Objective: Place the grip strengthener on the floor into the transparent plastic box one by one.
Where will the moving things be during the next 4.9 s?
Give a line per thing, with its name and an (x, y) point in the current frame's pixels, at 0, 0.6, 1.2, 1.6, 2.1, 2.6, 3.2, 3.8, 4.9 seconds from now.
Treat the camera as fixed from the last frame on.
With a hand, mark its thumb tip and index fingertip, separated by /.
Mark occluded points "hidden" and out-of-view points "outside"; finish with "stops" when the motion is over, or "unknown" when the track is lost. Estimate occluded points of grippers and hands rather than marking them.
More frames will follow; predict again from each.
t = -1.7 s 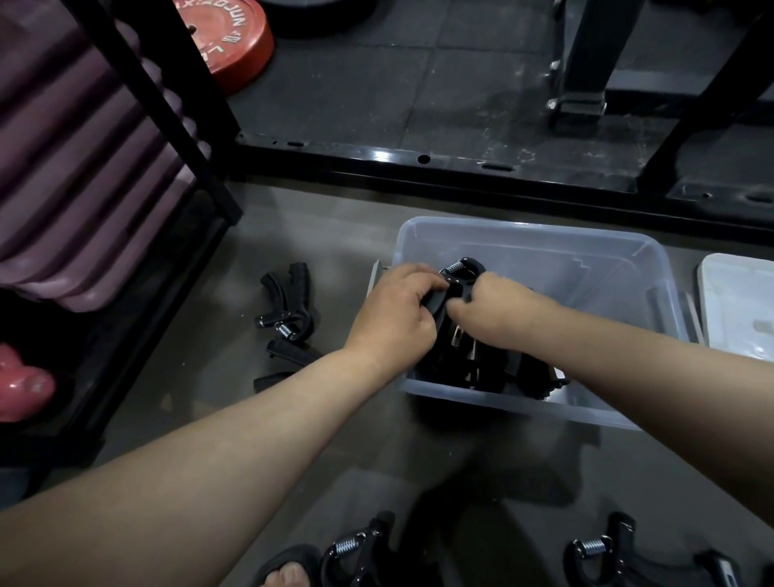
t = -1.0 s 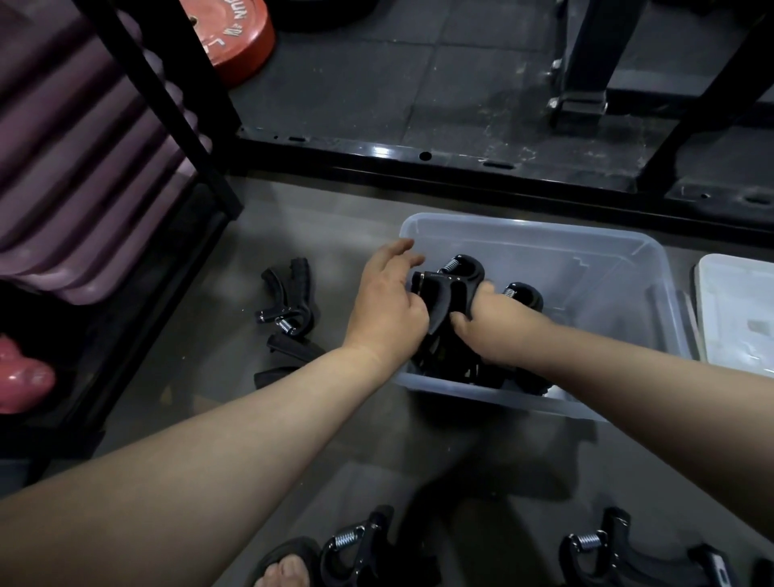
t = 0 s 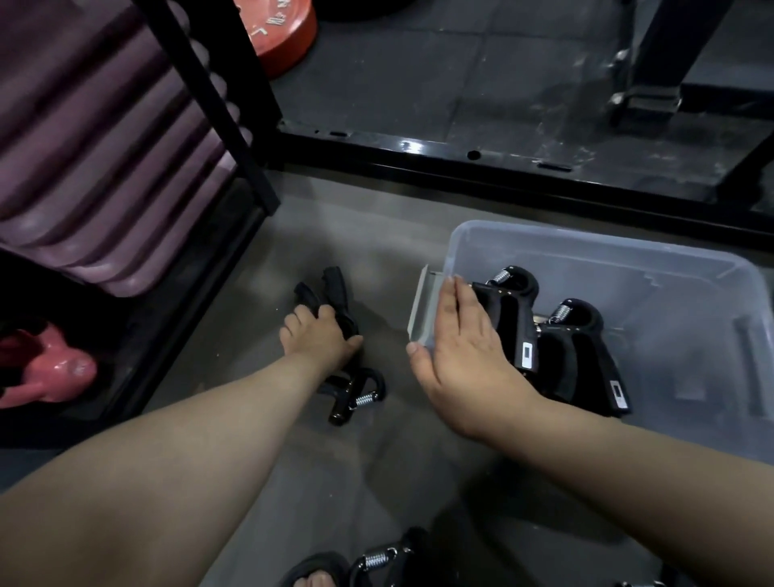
black grip strengthener: (328, 305) (357, 261) (493, 327) (604, 316) (583, 349) (578, 348) (492, 303) stops
black grip strengthener: (351, 392) (351, 392) (351, 392) (351, 392) (351, 392) (351, 392) (351, 392) (351, 392) (431, 439)
left hand: (360, 337)/(325, 316) (344, 254)/(358, 261) (473, 301)/(474, 275) (467, 265)/(476, 244) (451, 302)/(474, 262) (443, 303)/(468, 256) (435, 295)/(457, 252) (359, 269)/(380, 234) (354, 267)/(377, 223)
right hand: (412, 336)/(451, 273) (409, 336)/(449, 272) (560, 304)/(513, 297) (619, 296)/(615, 328) (604, 349)/(622, 368) (610, 348)/(612, 352) (500, 389)/(502, 353) (395, 377)/(371, 356) (463, 458)/(457, 456)

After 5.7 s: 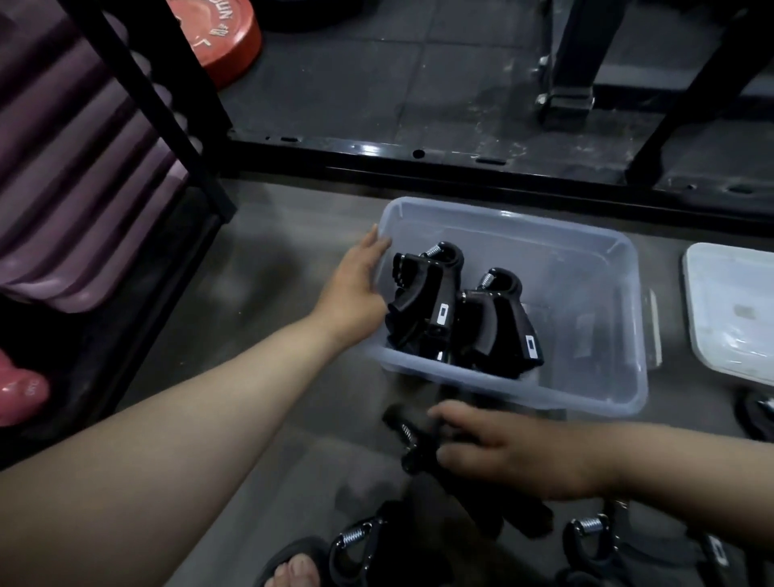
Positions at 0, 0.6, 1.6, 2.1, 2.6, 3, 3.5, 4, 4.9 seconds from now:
black grip strengthener: (445, 450) (539, 322) (523, 318) (522, 316) (522, 323) (522, 328) (559, 460) stops
black grip strengthener: (373, 548) (373, 548) (373, 548) (373, 548) (373, 548) (373, 548) (373, 548) (386, 558) (451, 518)
left hand: (370, 294)/(384, 237) (384, 299)/(403, 245) (383, 298)/(402, 244) (383, 300)/(401, 243) (384, 300)/(403, 243) (386, 301)/(402, 243) (412, 346)/(420, 291) (394, 356)/(412, 287) (396, 352)/(411, 289)
right hand: (431, 449)/(421, 441) (541, 318)/(541, 328) (534, 321)/(541, 298) (488, 339)/(526, 279) (496, 373)/(502, 285) (500, 377)/(507, 285) (467, 454)/(452, 395) outside/(399, 542) (471, 552)/(453, 541)

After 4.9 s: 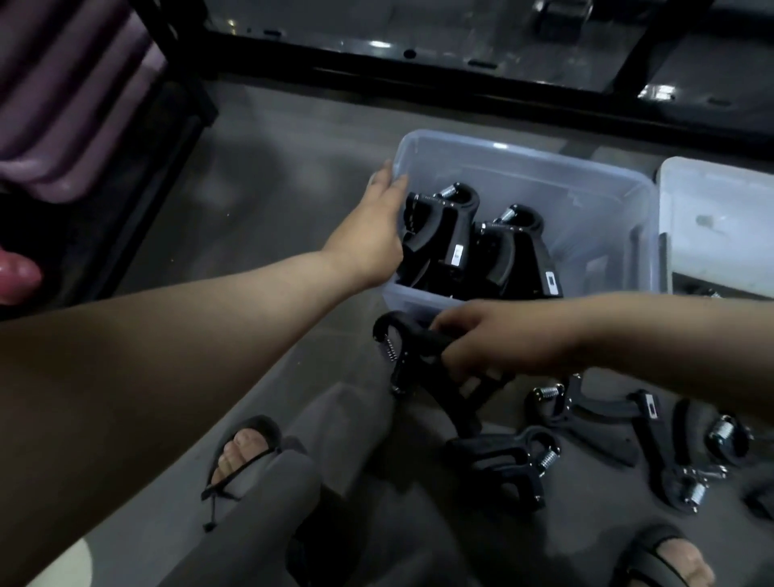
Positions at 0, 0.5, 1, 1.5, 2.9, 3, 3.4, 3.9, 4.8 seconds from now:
black grip strengthener: (429, 363) (456, 210) (441, 220) (444, 212) (443, 218) stops
left hand: (384, 225)/(400, 165) (384, 222)/(399, 165) (386, 221)/(402, 169) (419, 239)/(403, 227) (404, 203)/(400, 163) (394, 206)/(391, 161) (397, 211)/(392, 161) (433, 239)/(412, 239) (426, 266)/(403, 244)
right hand: (446, 369)/(431, 367) (462, 213)/(455, 207) (447, 229)/(475, 224) (428, 261)/(432, 222) (451, 279)/(465, 215) (451, 274)/(465, 216) (436, 284)/(446, 185) (435, 273)/(448, 193) (456, 299)/(462, 247)

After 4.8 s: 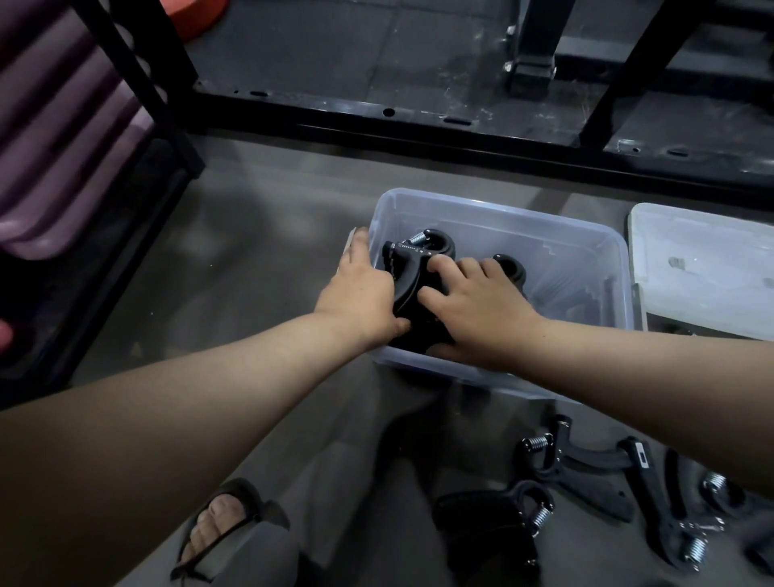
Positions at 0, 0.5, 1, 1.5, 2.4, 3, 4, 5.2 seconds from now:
black grip strengthener: (417, 270) (426, 272) (491, 252) stops
black grip strengthener: (577, 460) (577, 460) (577, 460) (577, 460) (546, 432) (583, 264) (558, 267) (577, 267)
left hand: (407, 322)/(384, 300) (385, 309)/(397, 261) (366, 281)/(381, 240) (433, 264)/(443, 220) (430, 264)/(445, 211) (430, 263)/(442, 211) (432, 265)/(442, 210) (443, 274)/(449, 217)
right hand: (438, 354)/(442, 301) (450, 342)/(455, 268) (522, 356)/(515, 332) (588, 429)/(561, 410) (564, 412)/(513, 420) (601, 260)/(587, 259) (576, 278)/(568, 278) (539, 359)/(528, 304)

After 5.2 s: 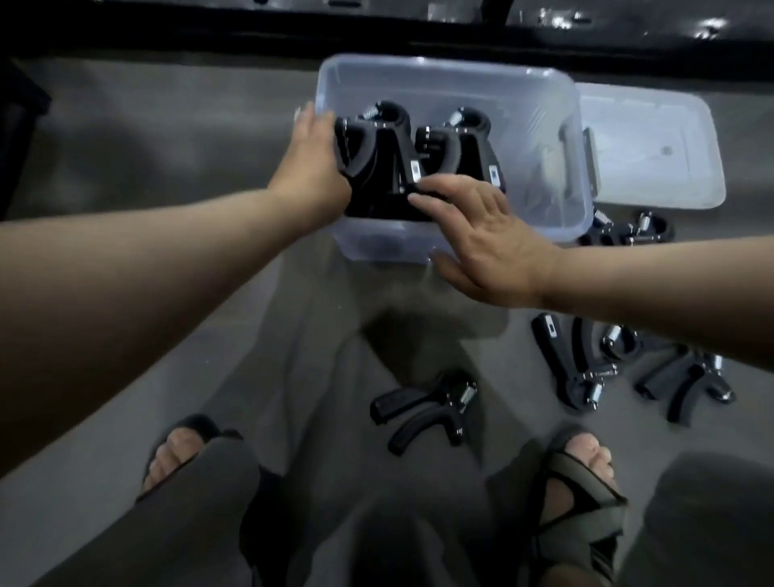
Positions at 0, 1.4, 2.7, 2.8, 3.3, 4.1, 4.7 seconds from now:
black grip strengthener: (429, 409) (418, 155) (398, 129) (398, 156) (381, 178) (363, 178) (368, 178)
left hand: (334, 181)/(330, 115) (310, 230)/(314, 158) (313, 229)/(315, 157) (309, 232)/(315, 158) (312, 228)/(317, 159) (320, 232)/(315, 161) (323, 220)/(320, 156)
right hand: (435, 251)/(420, 198) (443, 100)/(462, 137) (424, 114)/(412, 150) (418, 143)/(410, 175) (396, 195)/(416, 208) (341, 239)/(333, 183) (383, 258)/(382, 185)

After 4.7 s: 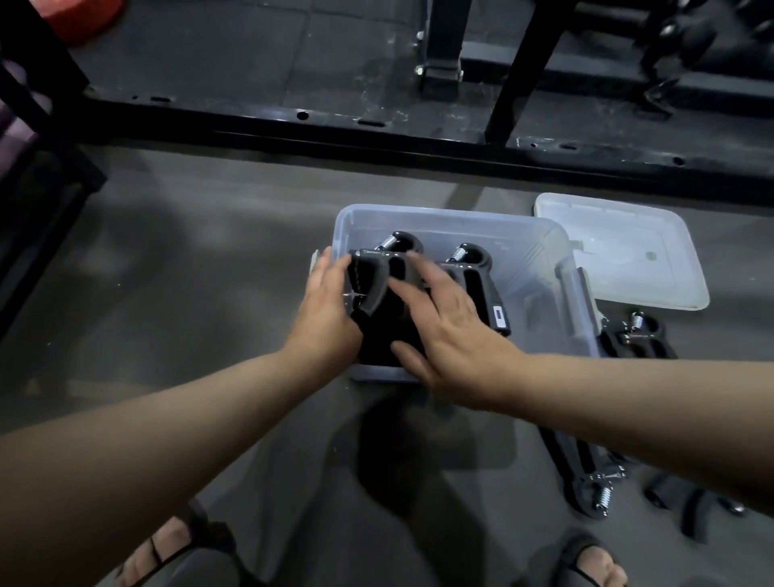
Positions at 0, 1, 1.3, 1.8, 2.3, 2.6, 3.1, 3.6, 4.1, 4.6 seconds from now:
black grip strengthener: (387, 272) (473, 250) stops
black grip strengthener: (626, 348) (626, 348) (626, 348) (625, 346) (651, 357) (754, 263) (547, 260) (526, 259) stops
left hand: (343, 307)/(345, 250) (401, 293)/(417, 234) (411, 292)/(422, 226) (406, 287)/(418, 222) (423, 281)/(428, 218) stops
right hand: (398, 347)/(400, 281) (579, 347)/(561, 329) (559, 350)/(553, 325) (598, 348)/(614, 324) (621, 320)/(636, 307) (755, 277)/(754, 260) (571, 265)/(570, 259) (560, 267)/(558, 258) (552, 259)/(542, 246) (537, 309)/(511, 281)

